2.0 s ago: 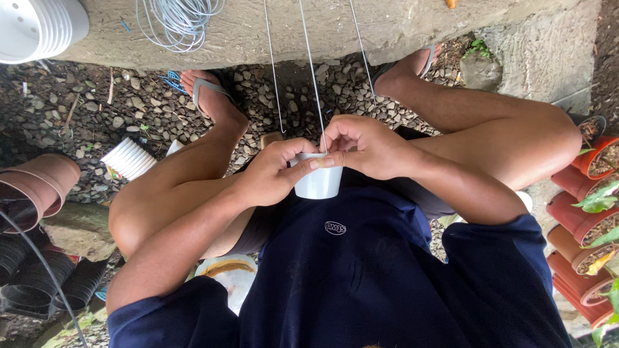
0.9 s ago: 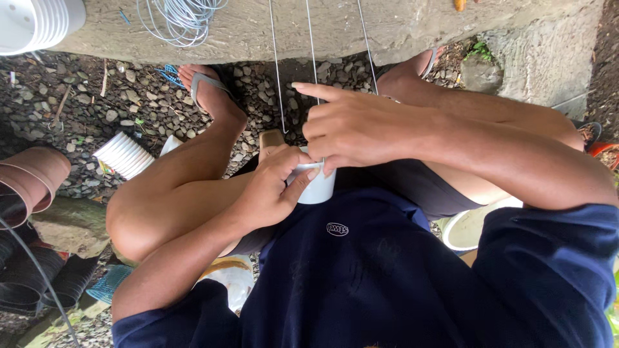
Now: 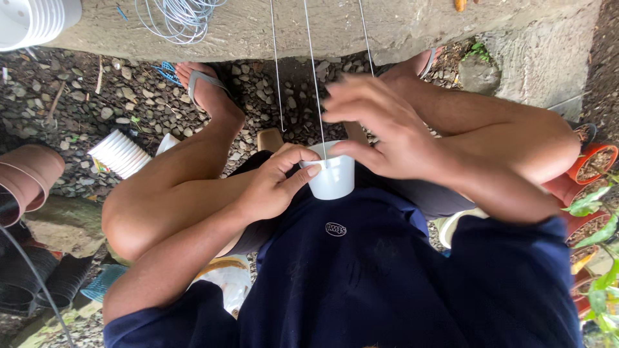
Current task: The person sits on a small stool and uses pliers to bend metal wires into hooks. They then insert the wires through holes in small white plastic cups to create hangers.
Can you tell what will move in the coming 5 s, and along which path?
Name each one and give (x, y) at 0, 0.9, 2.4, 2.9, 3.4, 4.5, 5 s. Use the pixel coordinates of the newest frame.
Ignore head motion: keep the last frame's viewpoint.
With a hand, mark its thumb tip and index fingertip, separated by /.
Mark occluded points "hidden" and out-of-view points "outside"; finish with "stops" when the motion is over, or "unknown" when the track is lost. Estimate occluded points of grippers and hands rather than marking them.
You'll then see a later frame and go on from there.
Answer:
yellow-handled pliers: (460, 5) hidden hidden hidden hidden (373, 144) (366, 154)
left hand: (316, 169)/(318, 164) (318, 163)/(319, 155) (328, 170)/(330, 163) (331, 170)/(331, 164) (328, 171)/(329, 161) (325, 166)/(325, 164) (326, 168)/(329, 160)
right hand: (331, 157)/(326, 123) (328, 160)/(328, 151) (336, 175)/(349, 159) unknown

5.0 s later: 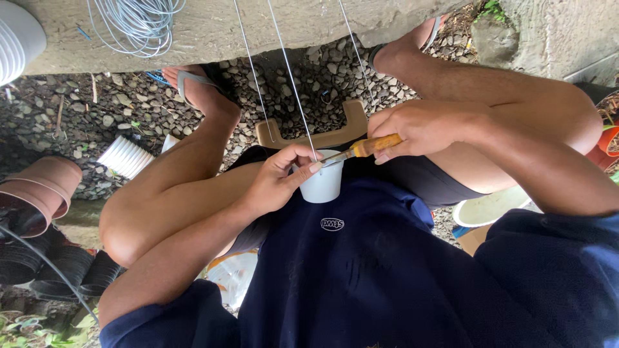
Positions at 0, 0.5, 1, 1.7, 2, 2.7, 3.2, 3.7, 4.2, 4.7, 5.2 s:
yellow-handled pliers: (360, 149) (360, 150) (361, 150) (360, 149) (361, 150) (360, 151) (360, 146) (353, 132) (345, 144) (363, 147) (361, 143)
left hand: (316, 168)/(319, 160) (318, 172)/(321, 165) (319, 174)/(321, 167) (319, 173)/(320, 169) (319, 174)/(321, 169) (320, 175)/(320, 169) (316, 174)/(317, 169) (318, 175)/(316, 171) (321, 176)/(318, 172) (319, 173)/(319, 168) (318, 174)/(317, 166)
right hand: (380, 164)/(374, 154) (377, 167)/(382, 152) (377, 167)/(388, 148) (379, 164)/(369, 148) (381, 168)/(380, 153) (378, 170)/(382, 154) (377, 164)/(381, 149) (360, 164)/(354, 149) (350, 172)/(347, 160) (385, 161)/(365, 153) (380, 157)/(376, 147)

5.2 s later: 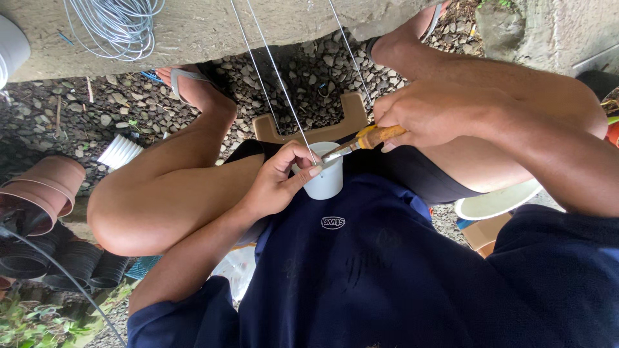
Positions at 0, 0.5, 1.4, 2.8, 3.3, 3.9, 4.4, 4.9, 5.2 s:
yellow-handled pliers: (362, 141) (358, 149) (360, 151) (356, 145) (351, 145) (355, 152) (357, 157) (363, 146) (364, 145)
three-strand metal wire hanger: (277, 70) (281, 70) (282, 75) (289, 76) (295, 77) (287, 78) (292, 77) (296, 75) (287, 75)
left hand: (318, 173)/(316, 165) (321, 175)/(319, 168) (317, 182)/(320, 173) (324, 186)/(326, 159) (324, 183)/(329, 160) (323, 183)/(326, 169) (322, 181)/(324, 171) (317, 175)/(323, 159) (313, 165)/(320, 160)
right hand: (381, 156)/(377, 145) (379, 167)/(380, 152) (379, 167)/(372, 154) (378, 161)/(374, 147) (372, 155)/(376, 140) (371, 170)/(387, 151) (377, 158)/(382, 152) (381, 156)/(377, 146) (383, 155)/(379, 144)

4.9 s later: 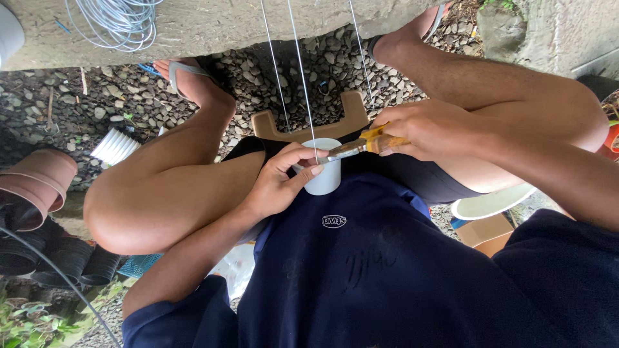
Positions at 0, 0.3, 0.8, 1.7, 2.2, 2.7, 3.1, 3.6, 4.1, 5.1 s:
yellow-handled pliers: (367, 143) (368, 142) (365, 147) (360, 155) (359, 157) (360, 157) (360, 158) (361, 157) (360, 158) (371, 152)
left hand: (320, 171)/(325, 156) (315, 162)/(323, 156) (322, 172)/(328, 164) (320, 169)/(325, 160) (325, 171)/(328, 166) (327, 171)/(327, 167) (327, 171)/(326, 168) (328, 171)/(328, 168) (328, 171)/(328, 167) (320, 183)/(330, 161)
right hand: (385, 154)/(380, 144) (386, 153)/(383, 141) (397, 145)/(384, 141) (393, 152)/(384, 150) (395, 155)/(387, 153) (391, 155)/(389, 153) (386, 159)/(389, 153) (391, 160)/(389, 154) (393, 154)/(390, 152) (396, 162)/(386, 153)

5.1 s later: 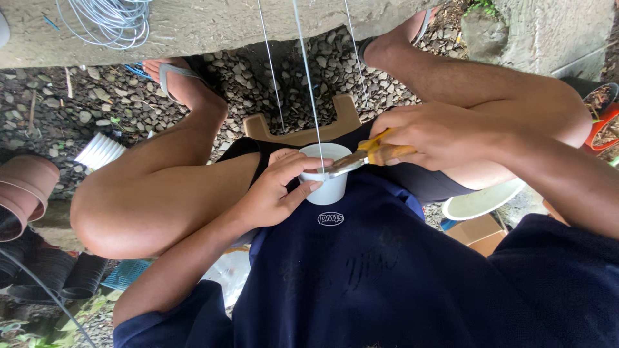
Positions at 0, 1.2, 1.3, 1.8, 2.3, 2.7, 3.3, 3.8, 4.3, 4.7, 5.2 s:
yellow-handled pliers: (367, 154) (330, 150) (328, 154) (339, 136) (362, 145) (359, 148) (354, 153) stops
three-strand metal wire hanger: (308, 73) (304, 73) (302, 73) (299, 76) (292, 76) (298, 76) (301, 76) stops
left hand: (317, 186)/(328, 164) (319, 184)/(312, 166) (320, 184)/(313, 168) (317, 184)/(315, 163) (311, 168)/(315, 166) (313, 170)/(313, 165) (316, 173)/(318, 170) stops
right hand: (391, 163)/(382, 155) (326, 176)/(326, 153) (324, 175)/(325, 153) (333, 166)/(338, 154) (381, 160)/(371, 150) (385, 161)/(373, 150) (379, 167)/(363, 159) (378, 169)/(364, 160) (376, 168)/(363, 159) (373, 172)/(373, 154) (370, 169)/(387, 153)

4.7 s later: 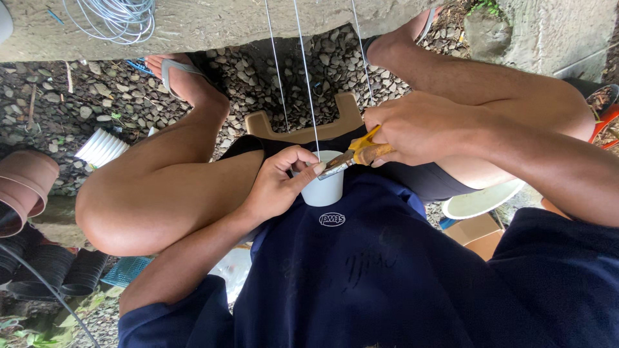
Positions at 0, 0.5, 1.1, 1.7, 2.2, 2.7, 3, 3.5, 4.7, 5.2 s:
yellow-handled pliers: (355, 153) (355, 153) (355, 154) (355, 154) (355, 155) (357, 155) (357, 157) (358, 156) hidden (434, 3)
three-strand metal wire hanger: (306, 70) (307, 68) (307, 68) (306, 69) (304, 69) (305, 67) (306, 70) (307, 71) (289, 70) (291, 68)
left hand: (319, 169)/(320, 167) (322, 170)/(321, 169) (321, 169)/(320, 167) (321, 172)/(321, 170) (319, 171)/(320, 170) (318, 178)/(319, 170) (319, 189)/(316, 173) (318, 187)/(313, 163) (317, 187)/(312, 174) (309, 164)/(316, 160)
right hand: (376, 168)/(376, 151) (372, 165)/(390, 149) (378, 159)/(389, 146) (376, 161)/(385, 149) (374, 163)/(383, 150) (370, 166)/(386, 152) (372, 164)/(386, 151) (374, 173)/(372, 157) unknown

